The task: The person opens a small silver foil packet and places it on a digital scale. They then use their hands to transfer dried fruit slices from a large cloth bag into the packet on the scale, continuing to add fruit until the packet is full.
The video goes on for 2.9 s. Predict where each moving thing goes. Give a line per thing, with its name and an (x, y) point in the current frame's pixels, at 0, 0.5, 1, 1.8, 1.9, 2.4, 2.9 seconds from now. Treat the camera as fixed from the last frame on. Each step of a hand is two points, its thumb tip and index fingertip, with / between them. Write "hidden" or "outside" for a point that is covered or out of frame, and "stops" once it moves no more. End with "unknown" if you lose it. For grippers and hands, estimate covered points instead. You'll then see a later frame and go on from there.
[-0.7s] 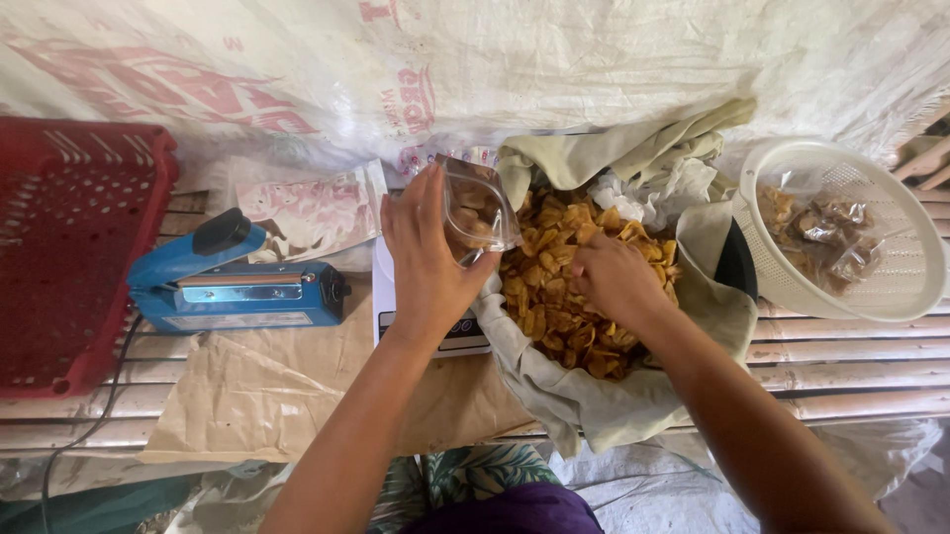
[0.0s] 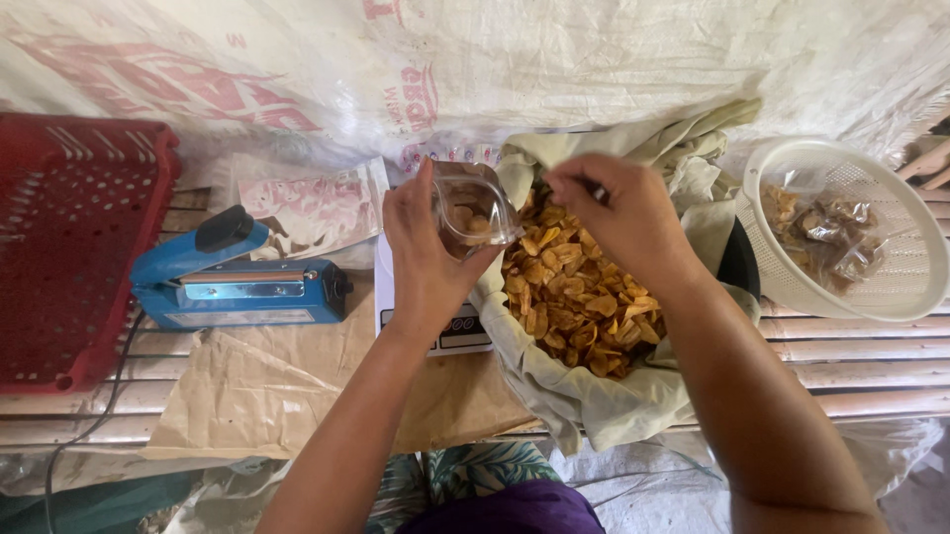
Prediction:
small silver foil packet: (472, 209) (465, 207) (462, 208) (475, 206) (464, 207) (449, 207) (460, 210)
golden dried fruit slice: hidden hidden (593, 276) (478, 197) (464, 220) hidden hidden
left hand: (499, 244)/(423, 158) (495, 246)/(416, 161) (489, 243)/(411, 162) (501, 245)/(427, 162) (495, 244)/(414, 160) (481, 244)/(397, 164) (486, 250)/(411, 164)
right hand: (560, 190)/(551, 176) (601, 245)/(598, 232) (596, 275)/(601, 269) (530, 173)/(526, 151) (540, 176)/(535, 161) (575, 299)/(556, 284) (540, 294)/(532, 276)

